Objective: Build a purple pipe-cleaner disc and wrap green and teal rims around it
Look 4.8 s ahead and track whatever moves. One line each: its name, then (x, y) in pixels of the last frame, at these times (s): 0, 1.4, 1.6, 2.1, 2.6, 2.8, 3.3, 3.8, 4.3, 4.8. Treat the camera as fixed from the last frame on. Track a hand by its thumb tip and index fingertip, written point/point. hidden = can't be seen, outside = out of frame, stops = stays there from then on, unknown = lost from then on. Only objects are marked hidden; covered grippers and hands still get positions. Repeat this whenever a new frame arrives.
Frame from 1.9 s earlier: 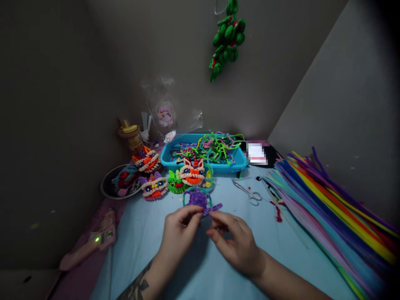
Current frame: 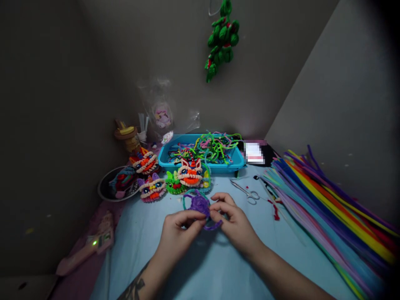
purple pipe-cleaner disc with teal rim: (198, 205) (198, 204) (196, 204) (192, 200) (194, 201) (191, 198) (189, 199) (196, 203) stops
left hand: (203, 221)/(206, 219) (204, 219)/(205, 213) (203, 220)/(205, 213) (199, 215)/(200, 208) (200, 216)/(203, 207) (197, 215)/(200, 206) (195, 206)/(192, 199) (199, 213)/(197, 205) (202, 216)/(203, 211) (201, 216)/(202, 209)
right hand: (211, 211)/(209, 216) (212, 211)/(207, 216) (210, 212)/(208, 224) (208, 218)/(206, 208) (215, 213)/(217, 220) (209, 224)/(208, 230) (226, 240)/(228, 245) (240, 190)/(233, 191) (211, 212)/(215, 220) (211, 211)/(211, 216)

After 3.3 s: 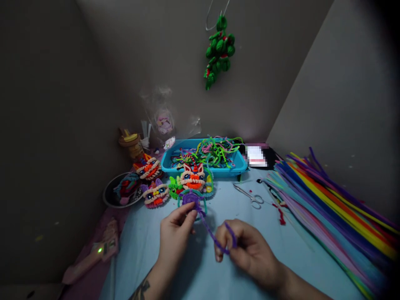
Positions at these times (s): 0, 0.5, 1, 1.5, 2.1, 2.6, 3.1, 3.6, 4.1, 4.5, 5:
purple pipe-cleaner disc with teal rim: (192, 203) (200, 208) (202, 209) (202, 210) (205, 212) (208, 215) (213, 203) (211, 205) (210, 208) stops
left hand: (198, 211)/(196, 204) (202, 217)/(200, 210) (205, 221)/(206, 216) (205, 221)/(205, 214) (209, 226)/(211, 221) (207, 227)/(209, 223) (216, 228)/(208, 220) (209, 221)/(207, 230) (216, 231)/(212, 231) (209, 225)/(205, 230) (198, 210)/(202, 215)
right hand: (230, 245)/(233, 250) (243, 194)/(236, 195) (214, 217)/(219, 225) (214, 215)/(215, 221) (216, 214)/(221, 221) (215, 213)/(218, 219) (223, 203)/(217, 207) (221, 207)/(212, 205) (220, 206)/(210, 203) (220, 207)/(210, 205) (219, 209)/(217, 216)

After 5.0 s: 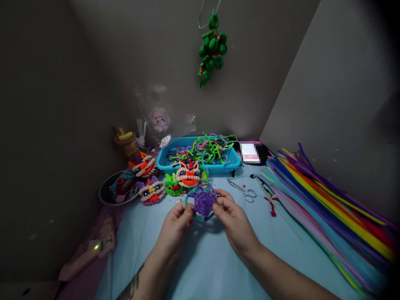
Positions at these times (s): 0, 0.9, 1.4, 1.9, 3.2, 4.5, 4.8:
purple pipe-cleaner disc with teal rim: (203, 203) (204, 201) (198, 206) (199, 207) (199, 204) stops
left hand: (193, 206)/(197, 211) (196, 212)/(185, 195) (200, 212)/(187, 194) (203, 214)/(193, 194) (202, 215)/(200, 208) (198, 213)/(196, 204) (199, 214)/(198, 204)
right hand: (213, 203)/(211, 211) (213, 204)/(212, 209) (207, 211)/(206, 209) (207, 208)/(208, 212) (207, 207)/(207, 216) (220, 202)/(222, 200) (215, 208)/(216, 209)

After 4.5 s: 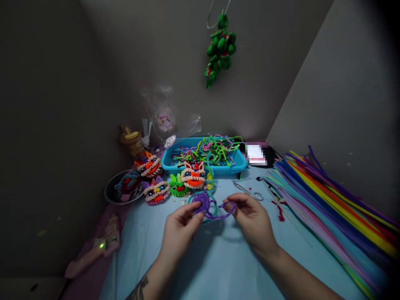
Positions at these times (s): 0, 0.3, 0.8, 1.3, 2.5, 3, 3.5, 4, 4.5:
left hand: (205, 214)/(202, 205) (206, 216)/(203, 206) (208, 217)/(205, 207) (210, 221)/(206, 210) (207, 217)/(203, 206) (205, 214)/(201, 204) (208, 216)/(204, 206) (202, 211)/(197, 202) (210, 221)/(208, 212)
right hand: (227, 204)/(229, 202) (221, 210)/(223, 211) (220, 213)/(217, 214) (216, 217)/(214, 218) (217, 217)/(215, 212) (215, 238)/(199, 234) (213, 234)/(203, 229) (217, 248)/(209, 242) (218, 215)/(218, 217)

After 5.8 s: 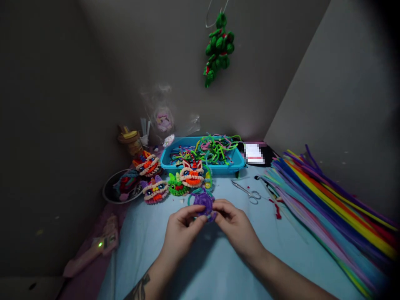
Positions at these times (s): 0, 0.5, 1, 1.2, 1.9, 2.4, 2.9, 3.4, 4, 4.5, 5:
purple pipe-cleaner disc with teal rim: (202, 205) (203, 204) (198, 202) (199, 202) (195, 199) (204, 203) (205, 204) (208, 209) (208, 203) (199, 203) (198, 203)
left hand: (206, 217)/(205, 209) (204, 217)/(207, 211) (202, 212)/(202, 206) (203, 213)/(202, 208) (197, 206)/(194, 201) (204, 216)/(205, 213) (206, 217)/(202, 216) (210, 220)/(203, 219) (208, 221)/(206, 209) (199, 210)/(196, 203) (200, 209)/(196, 203)
right hand: (211, 211)/(209, 212) (212, 211)/(211, 214) (211, 213)/(210, 206) (209, 216)/(212, 220) (213, 216)/(219, 199) (214, 209)/(214, 216) (215, 207)/(218, 216) (216, 202)/(216, 212) (219, 202)/(216, 214) (218, 201)/(218, 199) (223, 204)/(219, 207)

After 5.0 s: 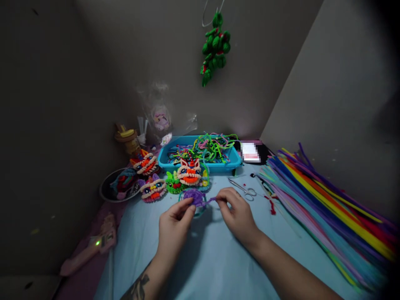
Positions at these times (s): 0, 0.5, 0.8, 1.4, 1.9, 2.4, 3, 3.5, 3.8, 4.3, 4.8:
left hand: (197, 207)/(193, 201) (200, 210)/(198, 203) (198, 209)/(197, 203) (200, 213)/(201, 207) (198, 208)/(195, 201) (197, 209)/(195, 203) (201, 215)/(201, 208) (203, 213)/(201, 207) (203, 213)/(201, 207) (202, 211)/(198, 204) (202, 211)/(198, 205)
right hand: (220, 201)/(215, 204) (211, 204)/(212, 205) (206, 216)/(207, 198) (199, 220)/(209, 194) (209, 211)/(214, 200) (201, 231)/(203, 232) (210, 206)/(212, 208) (210, 205)/(209, 205) (209, 206)/(209, 209) (212, 206)/(211, 207) (207, 216)/(203, 218)

